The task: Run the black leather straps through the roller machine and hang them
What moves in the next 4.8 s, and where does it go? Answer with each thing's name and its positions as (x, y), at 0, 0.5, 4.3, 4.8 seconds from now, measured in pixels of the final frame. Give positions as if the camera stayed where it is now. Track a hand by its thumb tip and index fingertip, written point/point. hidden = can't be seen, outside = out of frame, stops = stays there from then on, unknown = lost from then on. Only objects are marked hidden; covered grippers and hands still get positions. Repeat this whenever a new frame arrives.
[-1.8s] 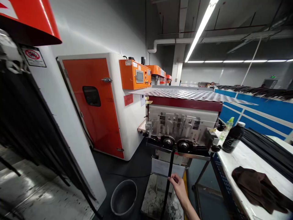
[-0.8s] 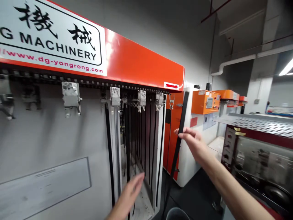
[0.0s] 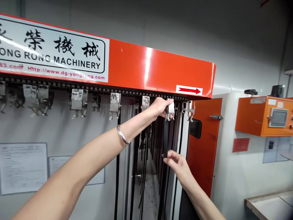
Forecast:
right hand: (165, 159)/(168, 163) (164, 149)/(166, 153) unknown

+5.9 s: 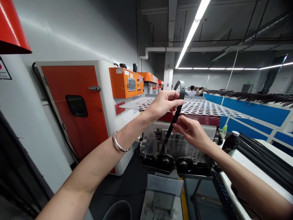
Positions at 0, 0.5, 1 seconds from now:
black leather strap: (180, 105) (180, 111) (179, 128)
left hand: (186, 102)/(182, 104) (186, 110)/(179, 113) (177, 133)/(172, 139)
right hand: (174, 125)/(178, 129) (179, 131)/(183, 135) (183, 190)/(193, 200)

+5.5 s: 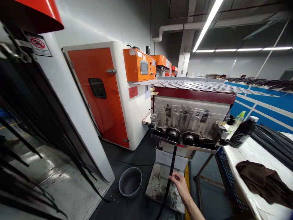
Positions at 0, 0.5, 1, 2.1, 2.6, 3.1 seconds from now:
black leather strap: (170, 180) (99, 204) hidden outside outside outside
right hand: (169, 175)/(171, 178) (92, 201)/(100, 182) unknown

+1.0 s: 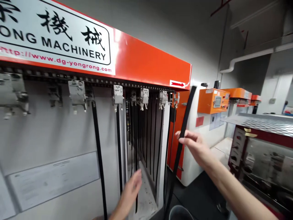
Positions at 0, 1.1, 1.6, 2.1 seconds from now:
black leather strap: (179, 150) (167, 137) (165, 139) (165, 140)
right hand: (180, 140)/(182, 141) (163, 135)/(166, 137) stops

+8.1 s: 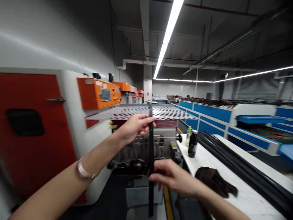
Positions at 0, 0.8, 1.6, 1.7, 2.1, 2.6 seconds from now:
black leather strap: (151, 147) (138, 108) (144, 118) (144, 123) (145, 133) (149, 139)
left hand: (159, 118)/(157, 122) (145, 96)/(142, 99) (149, 111)/(144, 115) (150, 116)/(144, 120) (139, 139)/(139, 144) outside
right hand: (152, 179)/(155, 183) (139, 127)/(144, 130) (146, 138)/(149, 139) (148, 140)/(151, 138) (152, 192)/(155, 196) (150, 191)/(150, 191)

